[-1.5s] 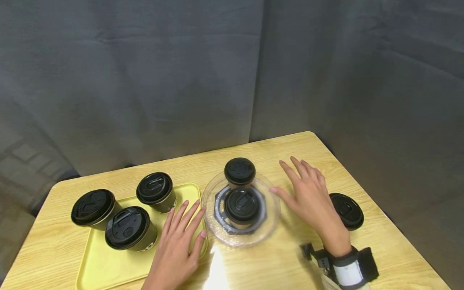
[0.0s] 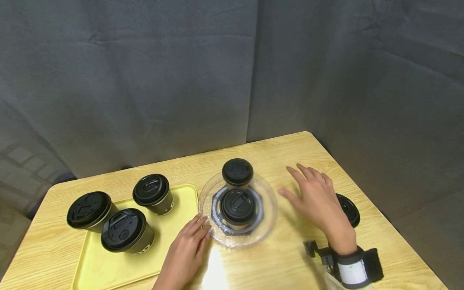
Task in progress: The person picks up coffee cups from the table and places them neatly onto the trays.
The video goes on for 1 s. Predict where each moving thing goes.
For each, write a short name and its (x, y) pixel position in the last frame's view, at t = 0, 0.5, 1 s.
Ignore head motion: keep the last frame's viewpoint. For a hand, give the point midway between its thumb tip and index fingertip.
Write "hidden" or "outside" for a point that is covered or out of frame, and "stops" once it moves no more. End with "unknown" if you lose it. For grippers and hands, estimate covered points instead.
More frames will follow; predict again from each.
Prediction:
right hand: (288, 180) (305, 183) unknown

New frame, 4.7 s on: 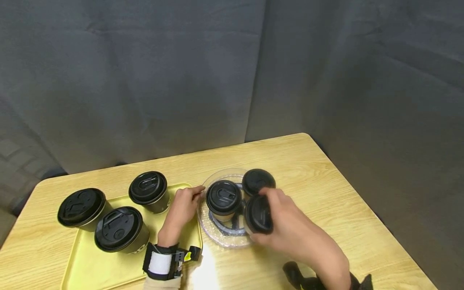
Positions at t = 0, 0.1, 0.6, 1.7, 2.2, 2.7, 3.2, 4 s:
brown paper coffee cup with black lid: (261, 216) (260, 217) (255, 217) (252, 216) (252, 213) stops
right hand: (260, 215) (258, 217) (252, 217) (249, 218) (247, 213) (248, 213) (256, 199) unknown

